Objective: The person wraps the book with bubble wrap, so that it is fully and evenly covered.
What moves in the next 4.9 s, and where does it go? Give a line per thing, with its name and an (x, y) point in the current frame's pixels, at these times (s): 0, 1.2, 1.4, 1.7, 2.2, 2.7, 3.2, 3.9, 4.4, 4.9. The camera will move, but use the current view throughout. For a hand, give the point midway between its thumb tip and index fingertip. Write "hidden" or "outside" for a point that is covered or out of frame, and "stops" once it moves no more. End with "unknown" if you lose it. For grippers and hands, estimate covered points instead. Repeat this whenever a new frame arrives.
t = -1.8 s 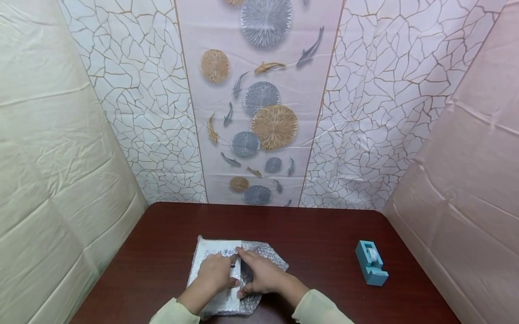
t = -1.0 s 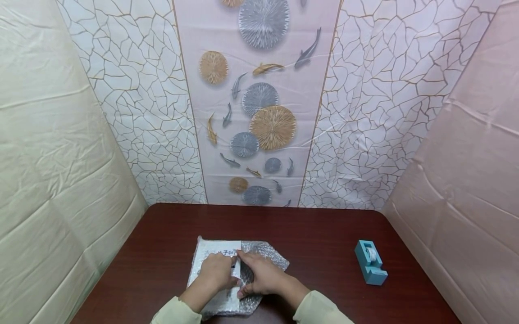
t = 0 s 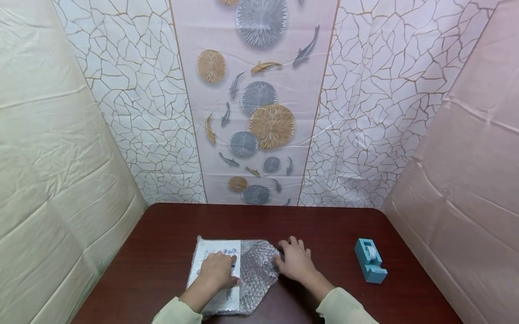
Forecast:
bubble wrap sheet: (250, 272) (251, 272) (250, 272) (250, 272) (245, 273) (239, 272) (235, 272) (224, 284) (227, 282) (222, 279)
left hand: (243, 271) (243, 270) (243, 270) (243, 270) (243, 270) (241, 272) (237, 268) (242, 255) (232, 261) (226, 261)
right hand: (280, 251) (284, 243) (280, 241) (275, 239) (266, 236) (259, 240) (256, 243) (248, 247) (240, 252) (240, 260)

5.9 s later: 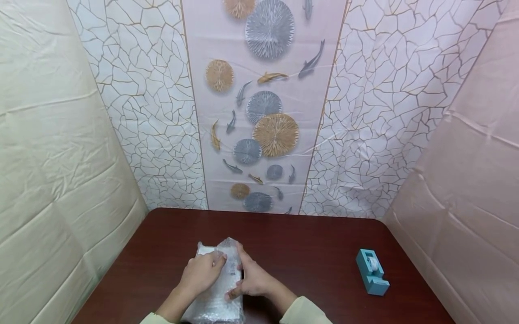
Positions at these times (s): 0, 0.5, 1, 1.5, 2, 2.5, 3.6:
left hand: (230, 256) (220, 261) (214, 261) (216, 260) (219, 264) (231, 271) (231, 271)
right hand: (237, 265) (234, 267) (233, 268) (233, 271) (231, 275) (232, 274) (285, 266)

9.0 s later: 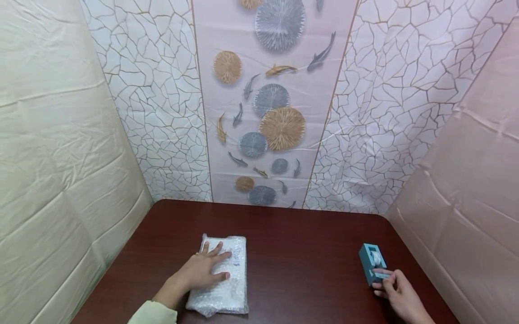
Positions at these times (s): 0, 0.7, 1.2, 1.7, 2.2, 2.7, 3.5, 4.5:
piece of clear tape: (383, 273) (382, 273) (380, 273) (341, 258) (305, 251) (268, 248) (219, 263) (209, 265)
left hand: (236, 262) (235, 261) (235, 261) (235, 261) (234, 262) (233, 261) (230, 259) (218, 248)
right hand: (389, 278) (388, 280) (381, 271) (344, 260) (311, 258) (273, 258) (231, 271) (217, 275)

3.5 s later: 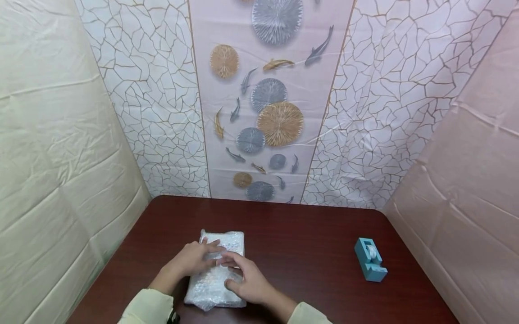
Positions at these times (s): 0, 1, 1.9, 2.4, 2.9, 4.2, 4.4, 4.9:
piece of clear tape: (217, 258) (207, 260) (202, 265) (200, 268) (201, 269) hidden hidden hidden
left hand: (228, 254) (216, 244) (220, 250) (221, 253) stops
right hand: (229, 266) (215, 271) (211, 276) (211, 277) (212, 276) (217, 271) stops

